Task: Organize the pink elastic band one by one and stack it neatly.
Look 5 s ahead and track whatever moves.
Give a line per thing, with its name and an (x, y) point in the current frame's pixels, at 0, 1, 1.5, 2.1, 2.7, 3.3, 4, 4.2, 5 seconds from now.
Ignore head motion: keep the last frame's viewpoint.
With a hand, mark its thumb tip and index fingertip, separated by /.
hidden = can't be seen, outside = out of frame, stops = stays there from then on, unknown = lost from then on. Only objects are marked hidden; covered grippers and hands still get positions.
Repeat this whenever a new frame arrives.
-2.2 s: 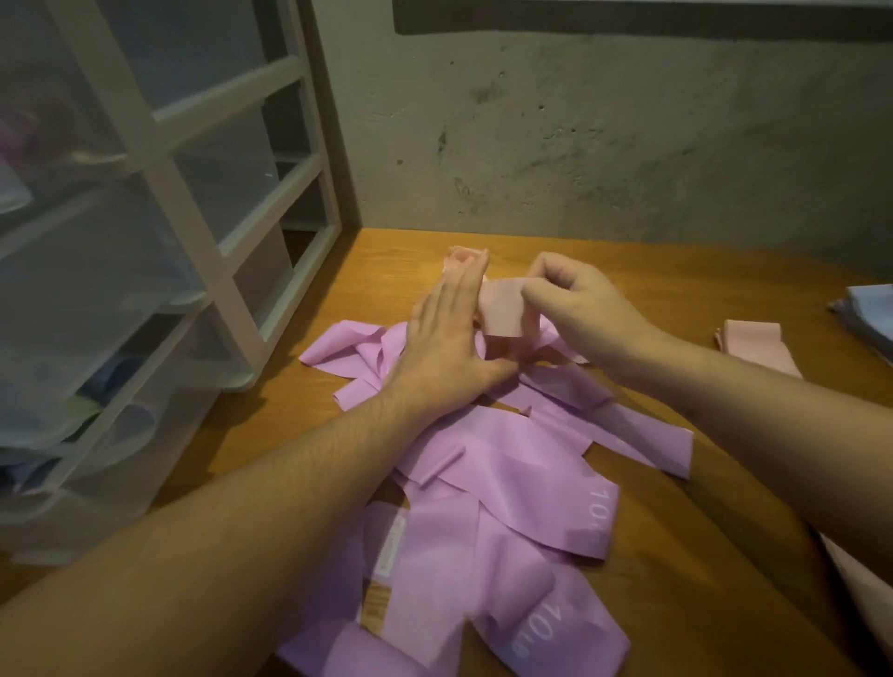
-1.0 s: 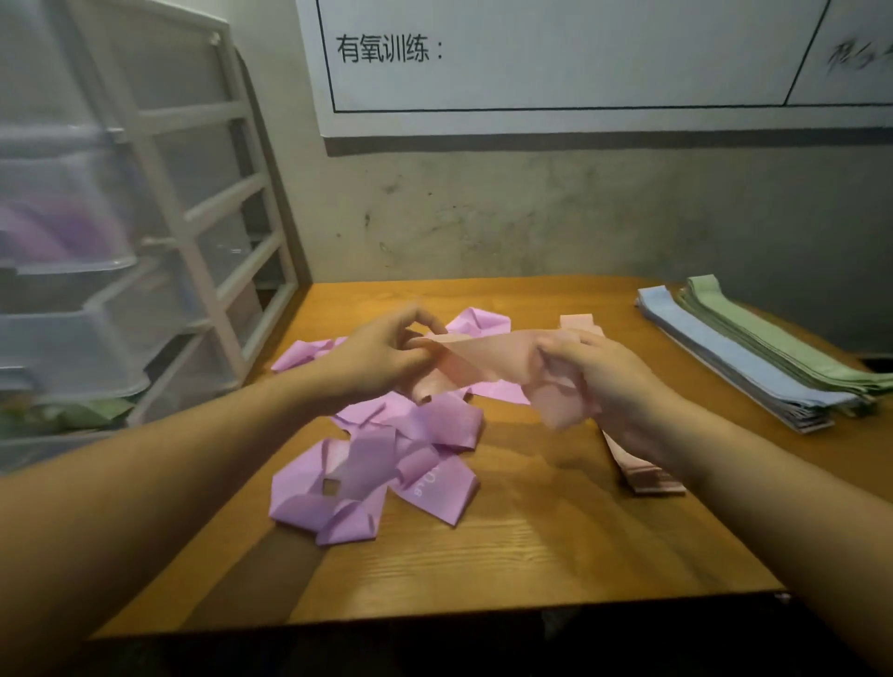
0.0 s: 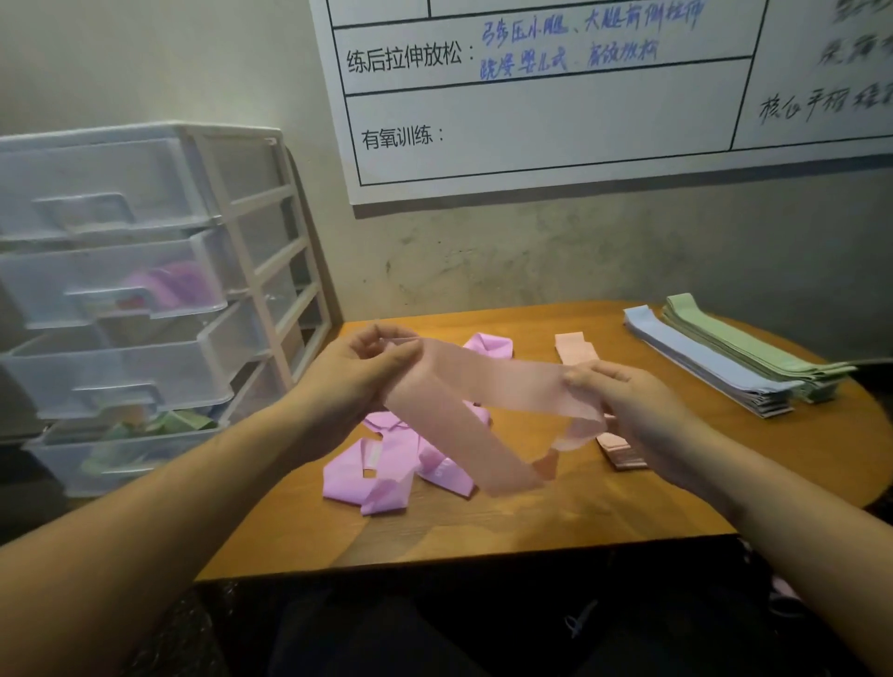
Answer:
peach elastic band: (481, 388) (484, 422) (499, 416) (514, 409) (522, 406) (529, 369) (594, 366) (597, 367) (589, 404)
left hand: (419, 345)/(420, 343) (496, 358)/(465, 311) (496, 327)/(488, 332) (514, 324)/(504, 324) (516, 333)/(538, 324) (492, 316)/(491, 280) (550, 315)/(555, 299) (559, 316)/(565, 303) (581, 346)/(570, 329)
right hand: (563, 371)/(549, 385) (507, 328)/(497, 325) (520, 314)/(508, 308) (529, 305)/(512, 304) (550, 293)/(516, 289) (552, 372)/(542, 392) (619, 396)/(624, 393) (615, 386)/(618, 384) (594, 398)/(605, 377)

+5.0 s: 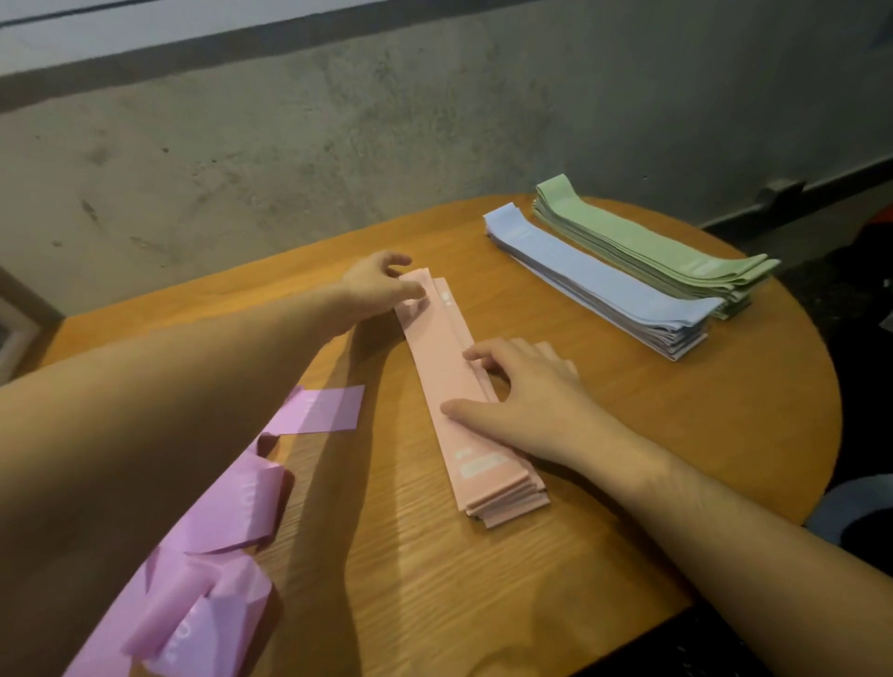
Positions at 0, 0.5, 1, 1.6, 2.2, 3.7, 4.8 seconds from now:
stack of peach elastic bands: (463, 398) (455, 390) (448, 387) (408, 377) (441, 385) (465, 365) (514, 311)
left hand: (428, 289)/(413, 262) (421, 302)/(426, 280) (373, 302)/(426, 289) (260, 376)/(288, 319) (329, 430)/(338, 378) (324, 358)/(313, 309) (452, 238)/(442, 227)
right hand: (443, 398)/(461, 347) (448, 399)/(464, 345) (448, 404)/(465, 326) (462, 406)/(452, 391) (525, 413)/(501, 363) (607, 383)/(606, 375) (587, 349)/(577, 343)

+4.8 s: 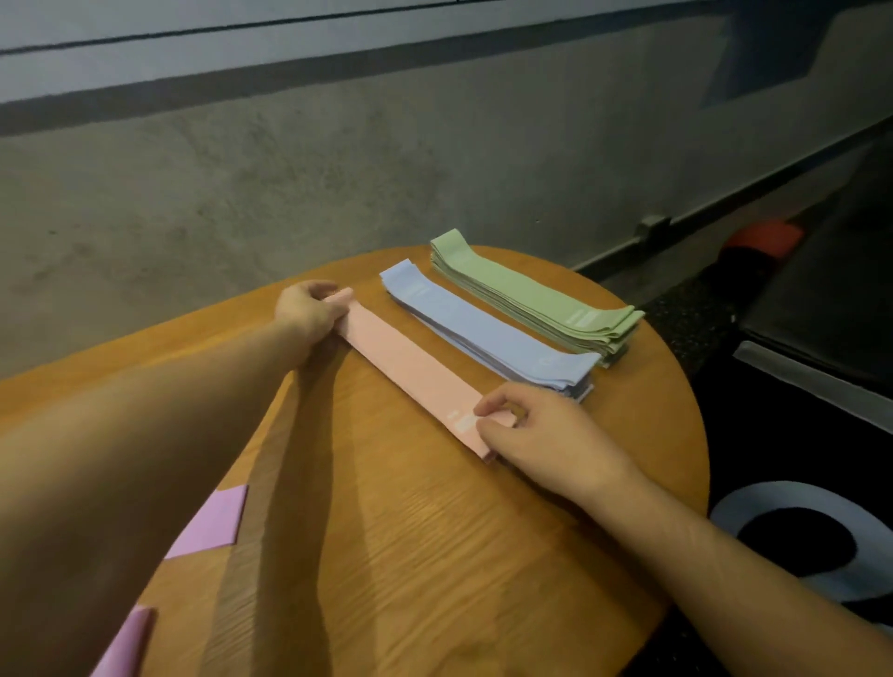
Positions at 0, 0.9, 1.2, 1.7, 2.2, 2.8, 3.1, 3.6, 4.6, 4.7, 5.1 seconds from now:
pink elastic band: (209, 521) (209, 521) (209, 521) (120, 529) (170, 507) (249, 505) (188, 580) (182, 493) outside outside outside
left hand: (348, 298)/(337, 286) (78, 569)/(115, 529) (66, 638)/(75, 568) (66, 631)/(76, 587) (57, 581)/(59, 568) (181, 526)/(175, 480) (74, 551)/(121, 529) (160, 503)/(162, 518) outside outside outside
right hand: (480, 417)/(472, 410) (241, 535)/(222, 542) (147, 544)/(112, 546) (126, 513)/(131, 512) (199, 422)/(188, 424) (237, 406)/(227, 407) (185, 570)/(196, 517) (174, 454)/(179, 462) (32, 628)/(35, 614) (22, 641)/outside outside

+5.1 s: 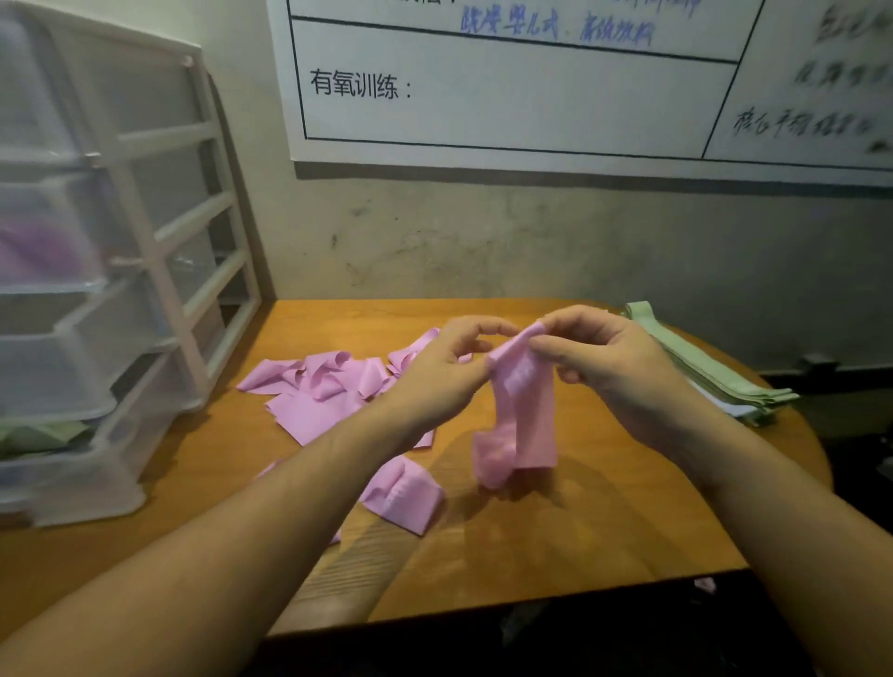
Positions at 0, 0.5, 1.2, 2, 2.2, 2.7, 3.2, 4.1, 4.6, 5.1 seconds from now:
pink elastic band: (520, 408) (570, 397) (576, 376) (545, 417) (545, 422) (556, 461) stops
pink elastic band: (414, 352) (414, 352) (414, 352) (414, 352) (414, 352) (414, 352) (414, 352) (442, 365) (482, 408) (515, 399)
left hand: (511, 353)/(521, 337) (580, 300)/(575, 257) (559, 343)/(572, 308) (514, 363)/(516, 340) (499, 361)/(505, 335) (456, 380)/(456, 371) (431, 395)/(435, 385) (438, 403)/(435, 344) (455, 414)/(458, 383) (505, 400)/(507, 357)
right hand: (530, 342)/(525, 335) (591, 263)/(577, 255) (586, 297)/(586, 322) (546, 449)/(565, 424) (552, 440)/(549, 431) (525, 409)/(521, 403) (468, 364)/(461, 362) (457, 361)/(460, 362) (483, 378)/(468, 373) (511, 375)/(501, 366)

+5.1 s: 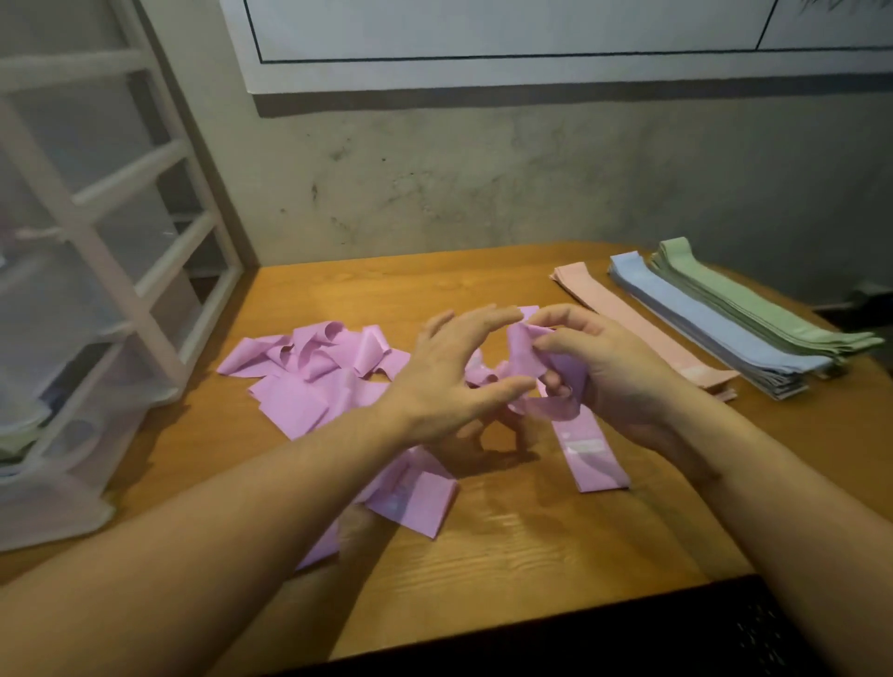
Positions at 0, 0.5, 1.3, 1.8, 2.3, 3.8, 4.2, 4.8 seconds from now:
pink elastic band: (537, 370) (528, 388) (555, 454) (581, 486) (531, 495) (582, 356) (574, 365) (566, 373)
left hand: (526, 374)/(526, 319) (519, 362)/(499, 354) (488, 378)/(477, 382) (516, 380)/(535, 374) (531, 352)/(558, 375) (544, 217)/(578, 224) (533, 217)/(548, 206) (522, 276)/(526, 261)
right hand: (531, 342)/(519, 331) (560, 319)/(539, 334) (575, 362)/(598, 348) (558, 366)/(567, 363) (629, 365)/(631, 434) (580, 392)/(574, 355) (582, 421)/(571, 395) (584, 409)/(590, 351)

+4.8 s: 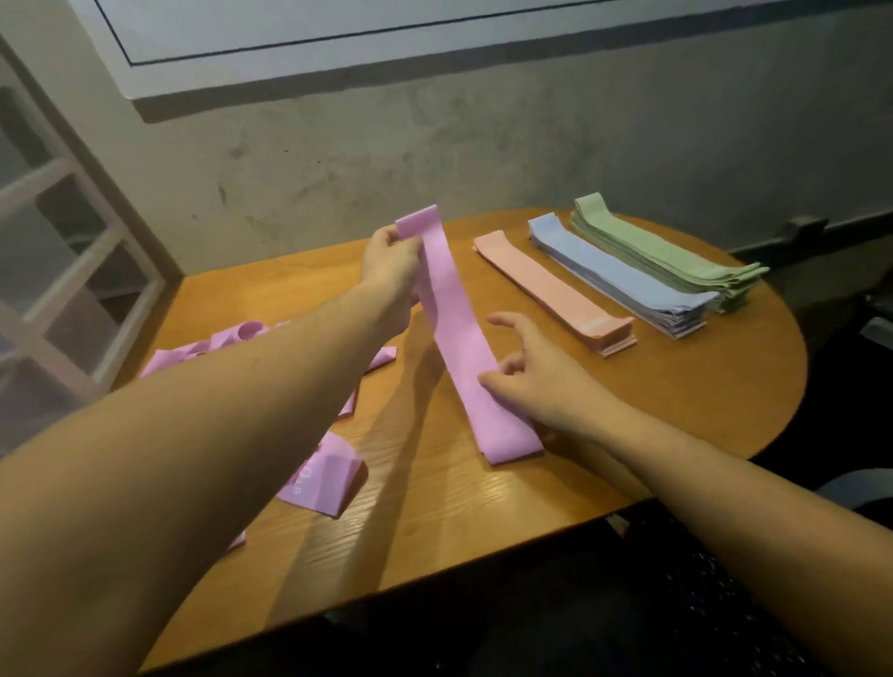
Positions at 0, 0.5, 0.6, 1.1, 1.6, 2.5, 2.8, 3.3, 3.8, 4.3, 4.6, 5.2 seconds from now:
pink elastic band: (463, 342) (474, 359) (474, 360) (470, 361) (442, 342) (442, 342) (442, 342) (442, 342) (442, 342) (442, 342) (442, 342) hidden
pink elastic band: (324, 475) (324, 475) (324, 475) (324, 475) (324, 475) (316, 475) (325, 427) (375, 425) (366, 441) (391, 428) (405, 412) (416, 413)
left hand: (416, 252)/(420, 237) (428, 286)/(433, 268) (426, 282)/(433, 269) (430, 276)/(429, 265) (396, 318)/(409, 310) (289, 476)/(302, 444) (268, 440)/(270, 442) (262, 463)/(254, 449) (252, 456)/(284, 440) (288, 410)/(314, 387) (334, 399)/(346, 380) (318, 313)/(346, 310)
right hand: (481, 374)/(484, 317) (490, 402)/(495, 395) (489, 399)/(495, 394) (488, 399)/(484, 392) (490, 391)/(480, 384) (300, 483)/(331, 468) (332, 404)/(333, 412) (359, 357)/(375, 362) (378, 448)/(400, 443) (386, 375)/(395, 373) (393, 359)/(415, 357) (394, 443)/(387, 412)

